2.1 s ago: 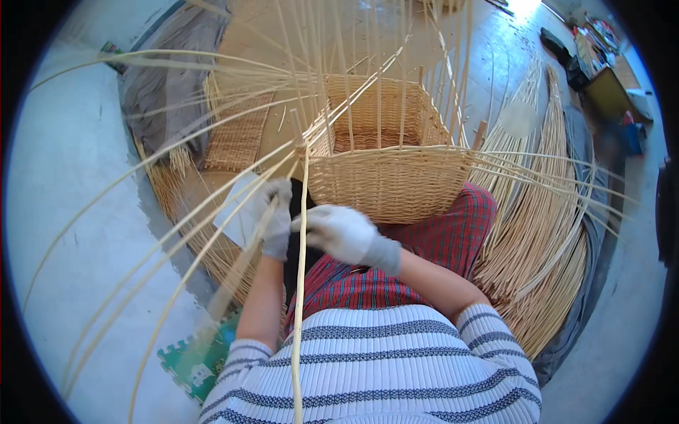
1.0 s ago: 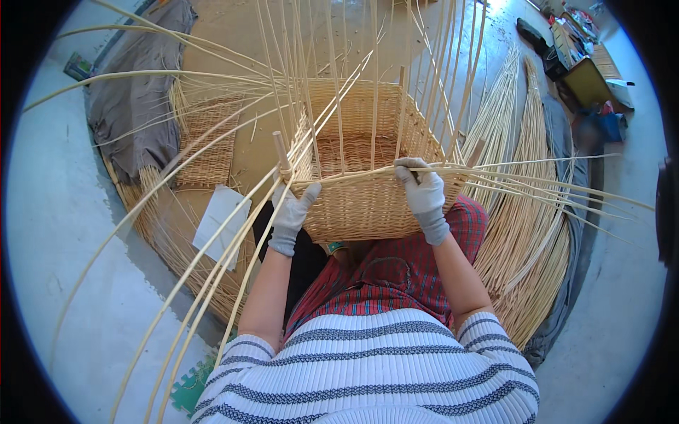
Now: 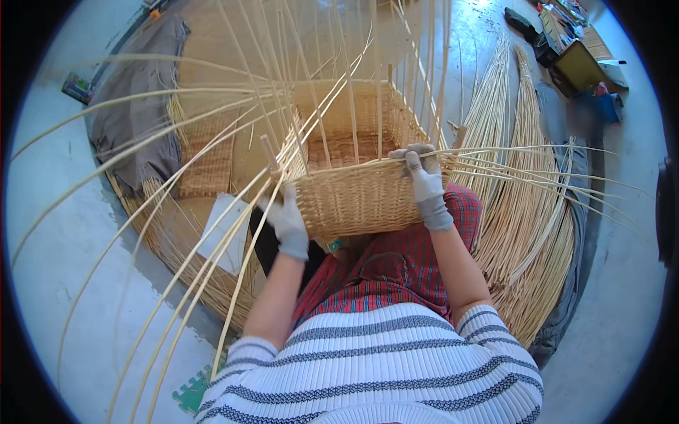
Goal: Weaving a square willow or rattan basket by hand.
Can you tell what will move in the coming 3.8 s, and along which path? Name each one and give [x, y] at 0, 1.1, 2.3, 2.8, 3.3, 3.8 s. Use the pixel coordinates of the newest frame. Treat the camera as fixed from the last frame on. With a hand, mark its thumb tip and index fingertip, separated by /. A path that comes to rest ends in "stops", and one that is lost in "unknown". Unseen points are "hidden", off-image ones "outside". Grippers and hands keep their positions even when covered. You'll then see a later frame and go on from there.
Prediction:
left hand: [296, 191]/[276, 182] [331, 137]/[326, 140] [430, 149]/[423, 158] [460, 186]/[458, 158] [446, 107]/[425, 85] [446, 160]/[446, 121]
right hand: [405, 153]/[406, 146] [434, 146]/[437, 144] [492, 66]/[500, 54] [474, 171]/[482, 148] [437, 148]/[452, 146] [440, 146]/[455, 145]

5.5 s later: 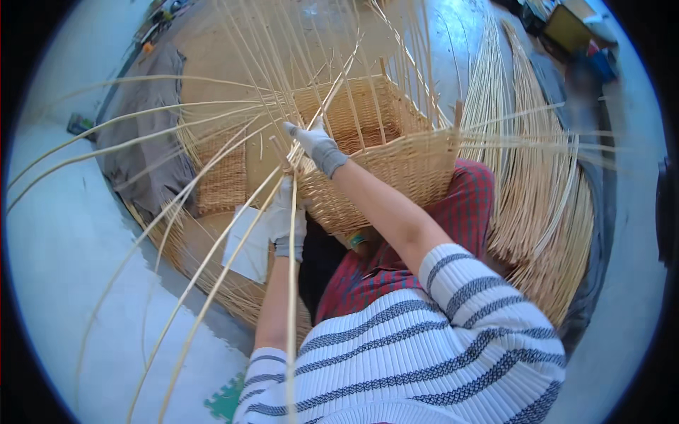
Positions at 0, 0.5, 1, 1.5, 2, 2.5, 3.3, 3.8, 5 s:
left hand: [307, 200]/[288, 176] [292, 198]/[287, 179] [294, 188]/[288, 183] [322, 170]/[306, 156] [323, 155]/[323, 159] [331, 134]/[318, 132] [394, 127]/[390, 120] [414, 132]/[409, 135] [254, 207]/[255, 198]
right hand: [285, 128]/[314, 121] [284, 117]/[306, 104] [259, 112]/[258, 96] [387, 146]/[387, 145] [345, 105]/[345, 76] [417, 129]/[422, 123] [473, 137]/[476, 133] [471, 142]/[481, 125] [392, 143]/[388, 156]

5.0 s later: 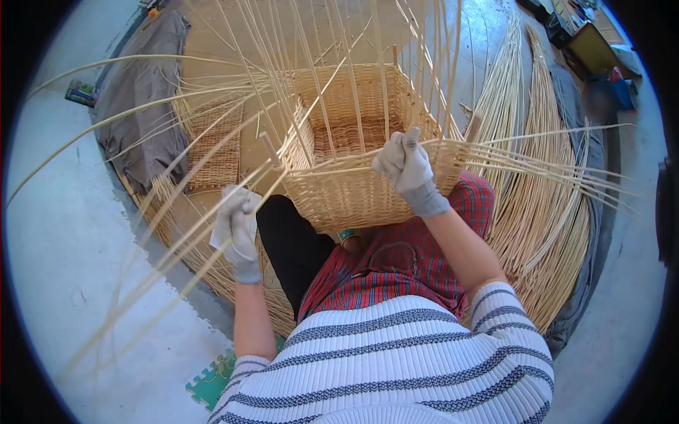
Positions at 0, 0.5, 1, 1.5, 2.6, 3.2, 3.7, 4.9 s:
left hand: [242, 206]/[243, 195] [315, 173]/[285, 148] [308, 162]/[285, 152] [303, 183]/[281, 173] [358, 127]/[355, 125] [402, 135]/[391, 122] [425, 171]/[443, 146] [320, 143]/[320, 154]
right hand: [399, 156]/[392, 168] [393, 150]/[389, 145] [277, 76]/[275, 50] [415, 145]/[418, 137] [456, 145]/[457, 138] [480, 141]/[482, 137] [467, 132]/[475, 110] [346, 102]/[341, 81]

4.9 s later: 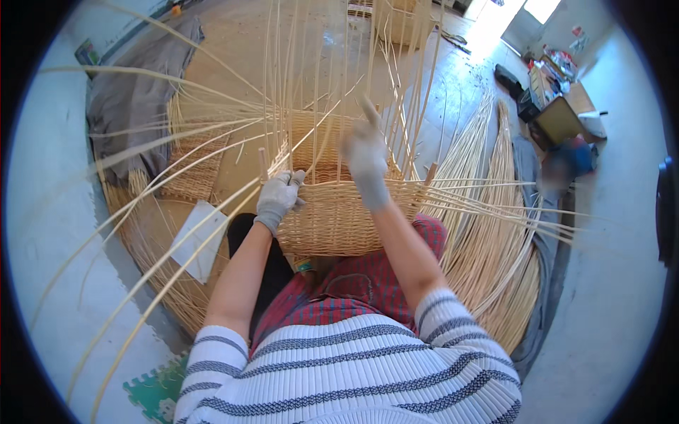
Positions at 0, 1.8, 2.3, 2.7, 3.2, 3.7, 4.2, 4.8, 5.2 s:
square wicker basket with long loose strands: [339, 185] [345, 186] [353, 189] [345, 182] [345, 189] [344, 188] [346, 182] [335, 182] [339, 184]
left hand: [302, 172]/[299, 184] [346, 173]/[346, 182] [350, 145]/[335, 134] [381, 171]/[378, 178] [354, 196]/[352, 183] [254, 209]/[255, 206] [237, 147]/[264, 150] [295, 191]/[271, 175] [288, 181]/[274, 178]
right hand: [334, 140]/[334, 122] [388, 132]/[395, 116] [424, 177]/[427, 175] [412, 120]/[415, 105] [397, 194]/[400, 164] [235, 314]/[231, 289] [367, 160]/[351, 161] [335, 215]/[331, 204] [305, 115]/[303, 96]

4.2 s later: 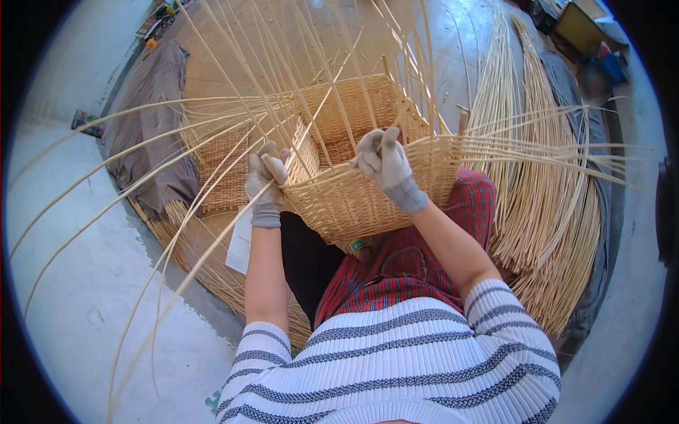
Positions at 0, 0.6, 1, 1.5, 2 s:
left hand: [245, 157]/[274, 149] [320, 179]/[291, 169] [310, 171]/[295, 171] [342, 161]/[341, 161] [339, 150]/[332, 144]
right hand: [380, 129]/[362, 136] [362, 201]/[353, 192] [296, 102]/[287, 82] [406, 148]/[408, 144] [423, 152]/[420, 138]

